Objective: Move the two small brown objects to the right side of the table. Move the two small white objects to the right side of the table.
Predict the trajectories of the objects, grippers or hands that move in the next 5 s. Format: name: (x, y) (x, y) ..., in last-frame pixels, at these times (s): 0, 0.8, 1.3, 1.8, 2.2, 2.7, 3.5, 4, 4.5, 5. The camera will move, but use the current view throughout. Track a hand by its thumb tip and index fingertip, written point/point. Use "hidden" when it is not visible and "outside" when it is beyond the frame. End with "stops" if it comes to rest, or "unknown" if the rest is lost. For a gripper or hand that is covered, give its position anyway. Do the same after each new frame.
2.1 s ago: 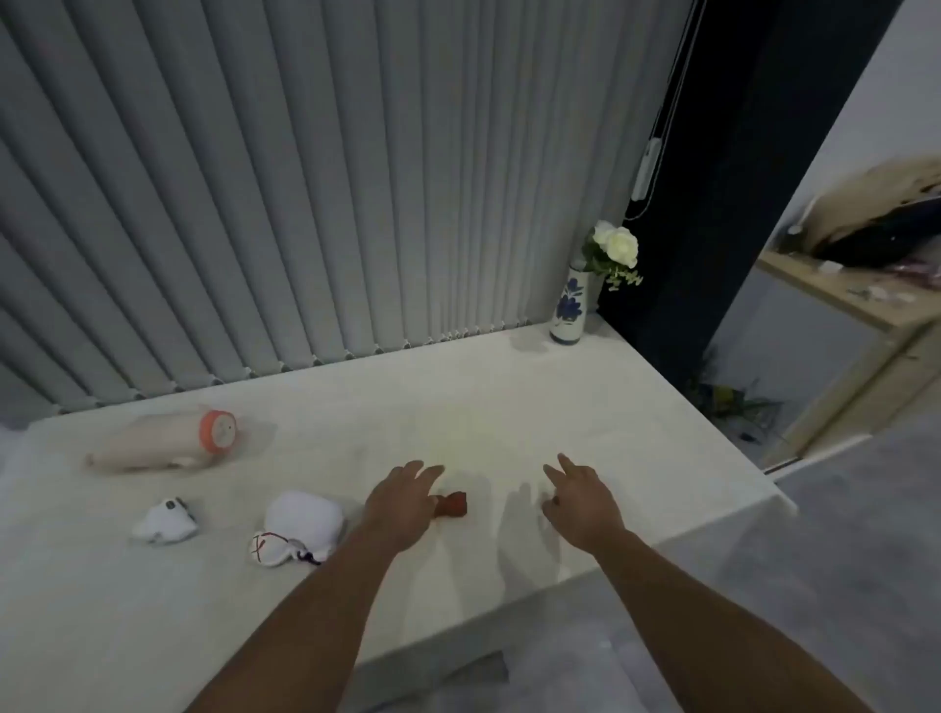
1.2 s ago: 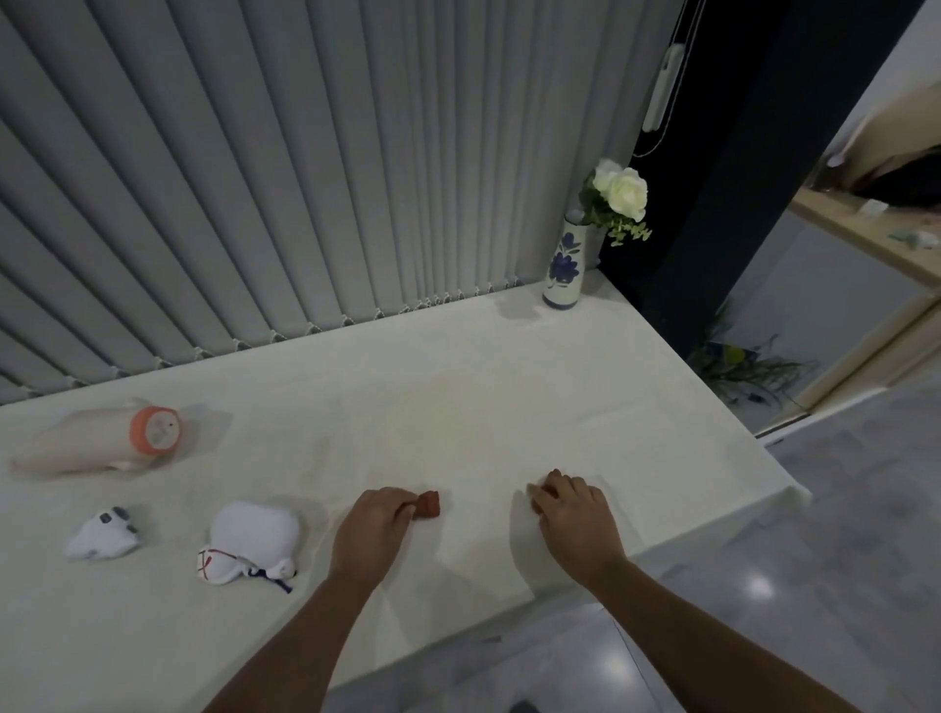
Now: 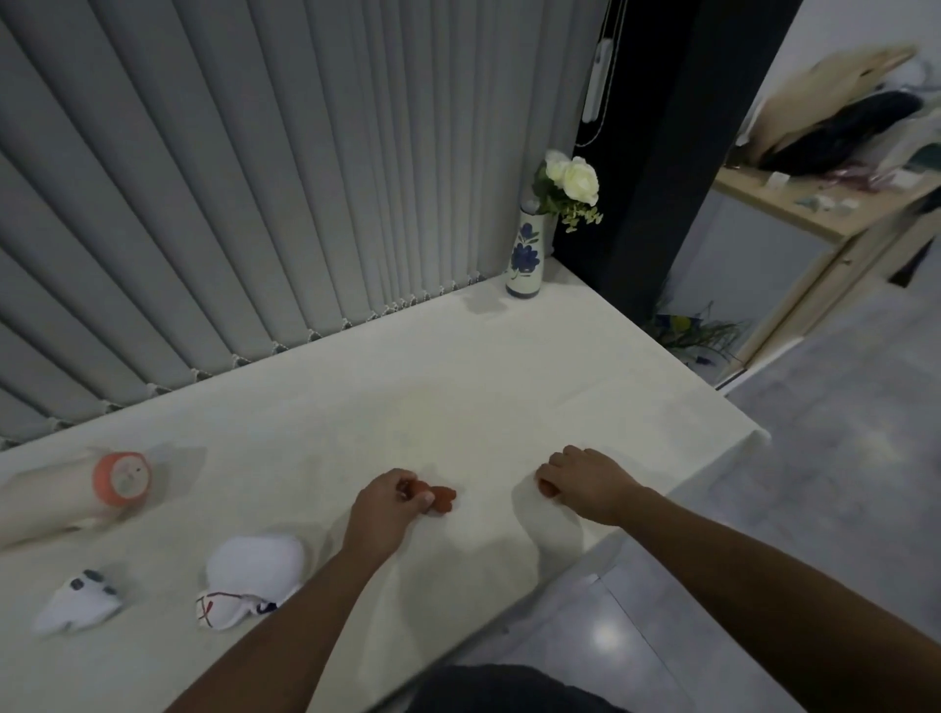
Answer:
small brown figurine: (432, 497) (523, 402) (535, 395) stops
small brown figurine: (548, 485) (566, 394) stops
small white cat figurine: (78, 603) (78, 603) (78, 603) (78, 603) (78, 603) (78, 603) (78, 603) (95, 587) (109, 572) (201, 501)
round white cat figurine with red and blue cord: (251, 579) (251, 579) (251, 579) (251, 579) (251, 579) (251, 579) (251, 579) (272, 559) (276, 550) (287, 497)
left hand: (430, 497)/(417, 482) (520, 402)/(526, 375) (533, 395)/(540, 378) (538, 403)/(542, 380) (519, 404)/(514, 374) (349, 456)/(352, 430) (64, 665)/(41, 623) (77, 640)/(74, 580) (86, 611)/(89, 565) (185, 525)/(184, 498)
right hand: (559, 486)/(552, 487) (565, 401)/(569, 390) (567, 400)/(569, 392) (563, 402)/(568, 391) (558, 402)/(567, 374) (424, 450)/(427, 411) (212, 658)/(199, 599) (237, 631)/(228, 585) (243, 608)/(234, 570) (266, 511)/(265, 490)

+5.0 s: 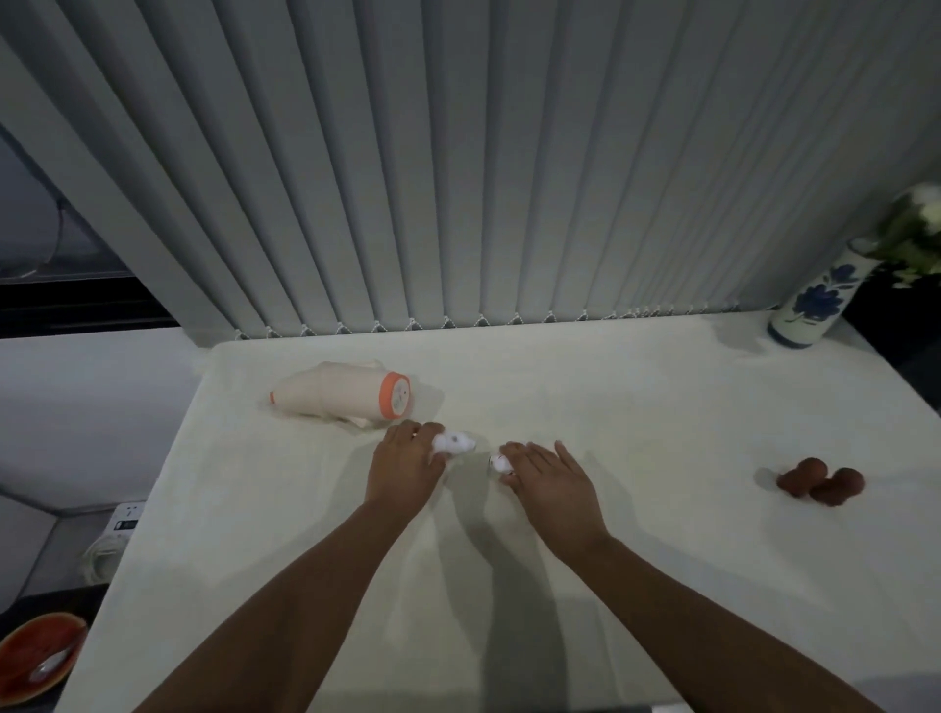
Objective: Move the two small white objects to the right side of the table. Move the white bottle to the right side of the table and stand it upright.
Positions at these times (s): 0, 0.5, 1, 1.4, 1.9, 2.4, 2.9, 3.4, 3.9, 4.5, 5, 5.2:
small white cat figurine: (451, 442) (598, 421) (656, 420) (664, 424) (663, 426) (652, 420) stops
round white cat figurine with red and blue cord: (515, 468) (651, 442) (701, 447) (707, 444) (700, 447) (699, 445) (726, 456) stops
left hand: (436, 459)/(439, 434) (588, 426)/(582, 406) (650, 417)/(642, 399) (662, 419)/(654, 400) (660, 417)/(653, 398) (642, 419)/(640, 392) (476, 407)/(479, 377) (279, 423)/(261, 384) (286, 424)/(270, 376) (291, 410)/(283, 369) (296, 421)/(285, 382) (302, 420)/(286, 385)
right hand: (512, 478)/(509, 456) (657, 445)/(655, 427) (720, 439)/(708, 424) (733, 434)/(717, 434) (725, 434)/(707, 417) (710, 435)/(704, 405) (553, 413)/(562, 373) (390, 446)/(380, 408) (340, 436)/(333, 396) (350, 413)/(335, 381) (357, 431)/(344, 386) (359, 438)/(348, 384)

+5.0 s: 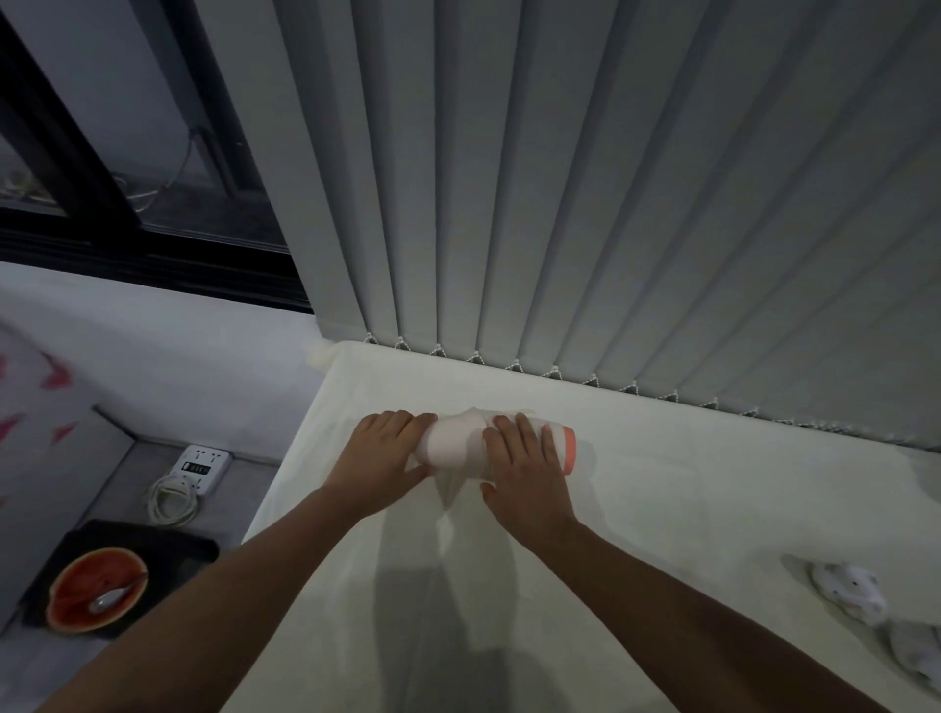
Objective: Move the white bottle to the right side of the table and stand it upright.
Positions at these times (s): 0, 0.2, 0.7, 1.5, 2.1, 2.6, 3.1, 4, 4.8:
white doll-shaped bottle with orange base: (482, 444) (485, 445) (497, 444) (505, 434) (567, 429) (730, 457) (825, 490) (827, 496) (833, 505)
left hand: (435, 473)/(429, 423) (446, 477)/(433, 429) (470, 479)/(446, 434) (482, 464)/(472, 411) (567, 454)/(555, 402) (745, 481)/(725, 423) (872, 513)/(823, 463) (865, 498)/(822, 458) (851, 524)/(820, 468)
right hand: (494, 498)/(492, 443) (495, 508)/(498, 444) (496, 496)/(503, 430) (510, 469)/(511, 405) (568, 459)/(593, 398) (744, 499)/(748, 440) (858, 539)/(824, 466) (854, 534)/(815, 476) (875, 547)/(866, 491)

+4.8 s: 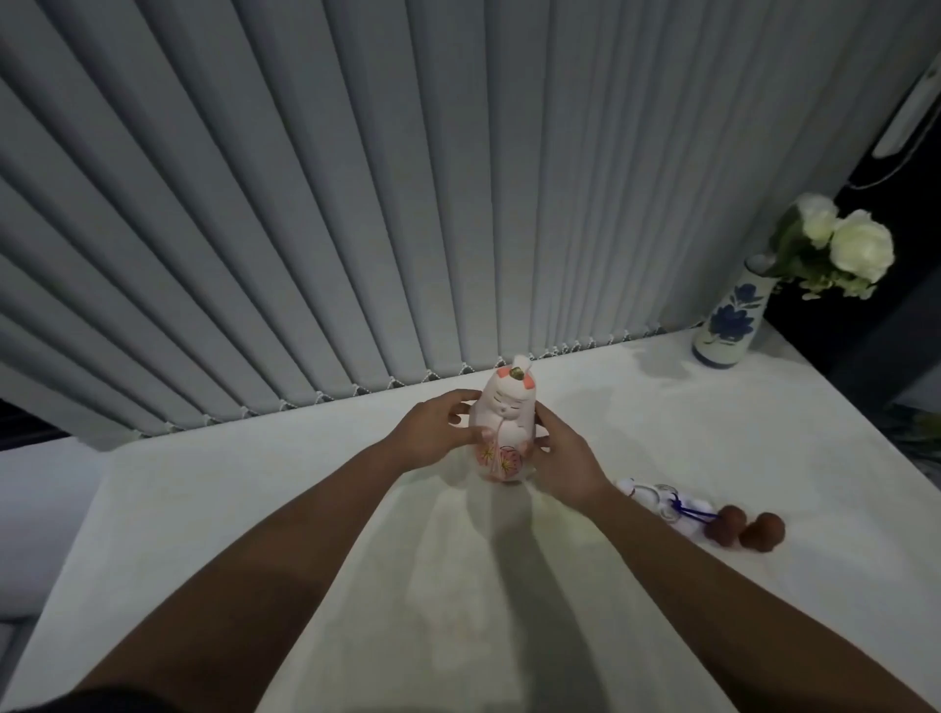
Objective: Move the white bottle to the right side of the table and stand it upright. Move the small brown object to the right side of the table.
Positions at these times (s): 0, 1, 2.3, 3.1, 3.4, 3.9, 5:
white doll-shaped bottle with orange base: (504, 422) (528, 378) (684, 335) (670, 314) (667, 313) (677, 311) (676, 312)
left hand: (495, 435)/(485, 397) (523, 407)/(512, 359) (717, 346)/(686, 316) (690, 322)/(669, 295) (689, 317)/(670, 288) (697, 346)/(676, 316) (723, 531)/(746, 523)
right hand: (530, 444)/(513, 402) (535, 401)/(528, 358) (712, 335)/(701, 311) (697, 316)/(690, 289) (697, 314)/(697, 291) (723, 333)/(711, 324) (787, 557)/(780, 542)

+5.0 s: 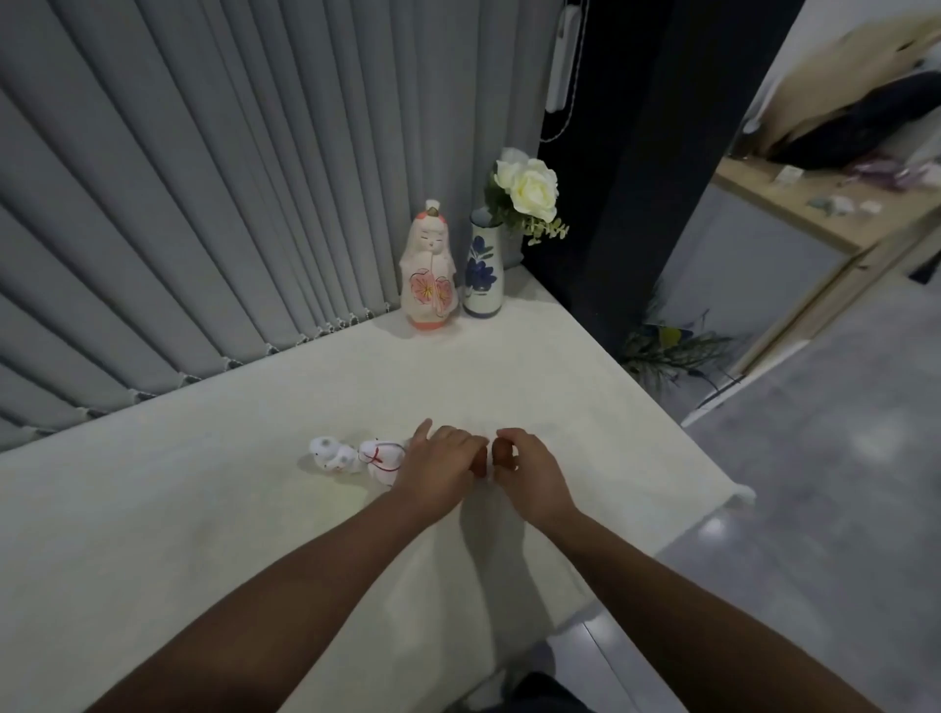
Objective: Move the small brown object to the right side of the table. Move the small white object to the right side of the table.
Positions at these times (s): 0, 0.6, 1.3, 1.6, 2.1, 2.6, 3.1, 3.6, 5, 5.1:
small brown figurine: (479, 459) (480, 457) (543, 375) (525, 365) (537, 332) (535, 338) stops
small brown figurine: (503, 454) (507, 455) (576, 343) (566, 327) (545, 319) stops
small white cat figurine: (334, 454) (334, 454) (334, 454) (334, 454) (334, 454) (334, 454) (334, 454) (334, 454) (347, 428) (354, 408)
round white cat figurine with red and blue cord: (385, 462) (385, 462) (385, 462) (385, 462) (385, 462) (385, 462) (385, 462) (385, 462) (401, 438) (411, 415)
left hand: (464, 464)/(485, 452) (478, 463)/(480, 451) (550, 375)/(541, 361) (533, 360)/(516, 350) (545, 329)/(530, 326) (542, 335)/(530, 331) (536, 348)/(513, 326) (449, 379)/(429, 360) (344, 431)/(335, 413) (349, 413)/(343, 395)
right hand: (513, 472)/(512, 461) (510, 467)/(502, 454) (584, 349)/(570, 335) (576, 331)/(561, 319) (556, 320)/(540, 312) (558, 324)/(545, 319) (566, 322)/(552, 318) (546, 357)/(528, 344) (388, 441)/(394, 424) (401, 415)/(405, 398)

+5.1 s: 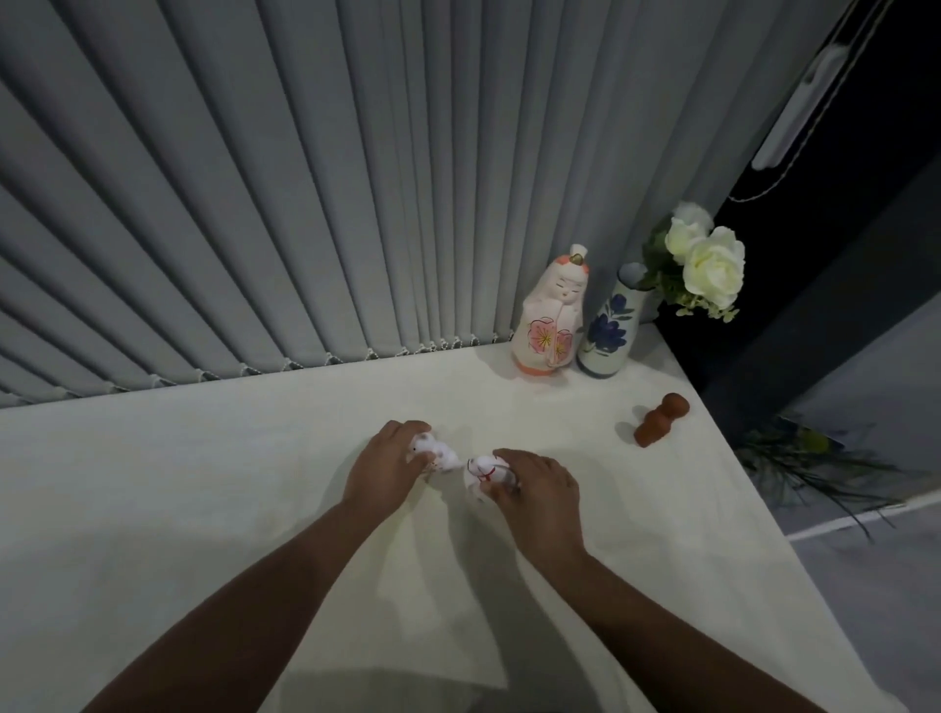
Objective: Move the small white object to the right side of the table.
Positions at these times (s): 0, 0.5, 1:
small white cat figurine: (435, 451) (489, 393) (499, 397)
round white cat figurine with red and blue cord: (493, 476) (555, 428) (559, 425)
left hand: (429, 456)/(428, 433) (478, 394)/(485, 370) (489, 398)/(496, 375)
right hand: (483, 481)/(492, 460) (554, 422)/(555, 399) (557, 422)/(559, 398)

